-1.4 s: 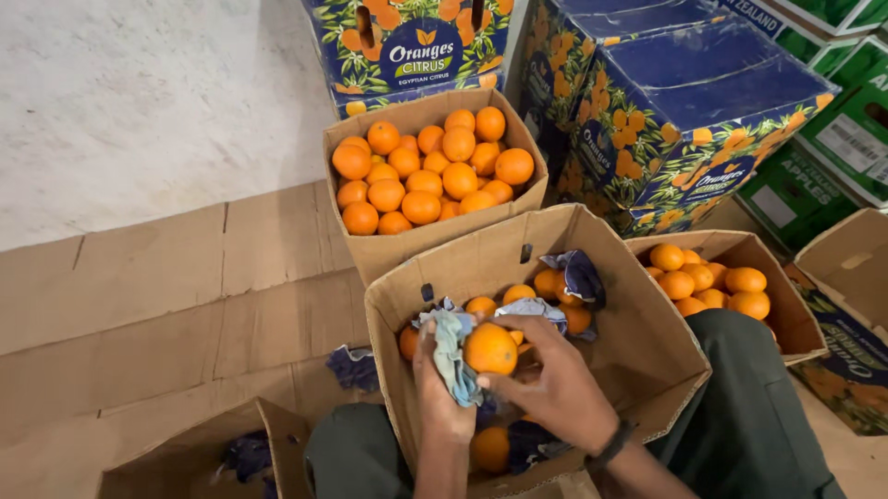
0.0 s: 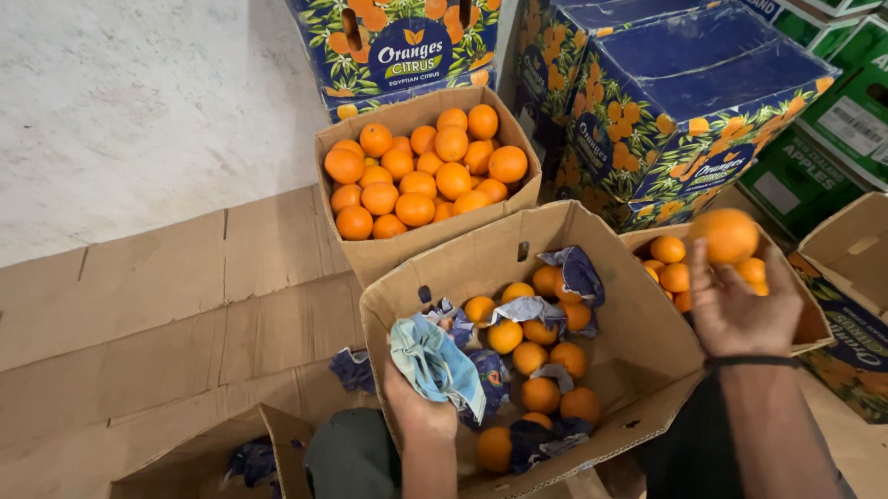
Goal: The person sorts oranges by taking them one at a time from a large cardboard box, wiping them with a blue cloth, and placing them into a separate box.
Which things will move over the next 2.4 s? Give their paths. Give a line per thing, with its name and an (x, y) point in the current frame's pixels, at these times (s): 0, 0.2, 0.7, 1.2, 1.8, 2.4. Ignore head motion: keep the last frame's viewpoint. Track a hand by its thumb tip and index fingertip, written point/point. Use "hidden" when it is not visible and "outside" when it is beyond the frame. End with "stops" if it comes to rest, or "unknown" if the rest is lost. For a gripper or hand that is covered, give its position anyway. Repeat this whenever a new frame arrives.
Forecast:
orange: (723, 236) (748, 244) (708, 253) stops
orange: (574, 316) (574, 316) (572, 316) (570, 317) (523, 336) (491, 349)
left hand: (389, 343)/(416, 322) (389, 342)/(415, 319) (377, 349)/(407, 315) (374, 348)/(404, 313) (376, 344)/(405, 311) (403, 337)/(438, 312)
right hand: (778, 249)/(731, 237) (761, 245)/(708, 232) (525, 338)/(530, 334) (559, 373)/(554, 355) (536, 371)/(522, 316) (492, 375)/(508, 327)

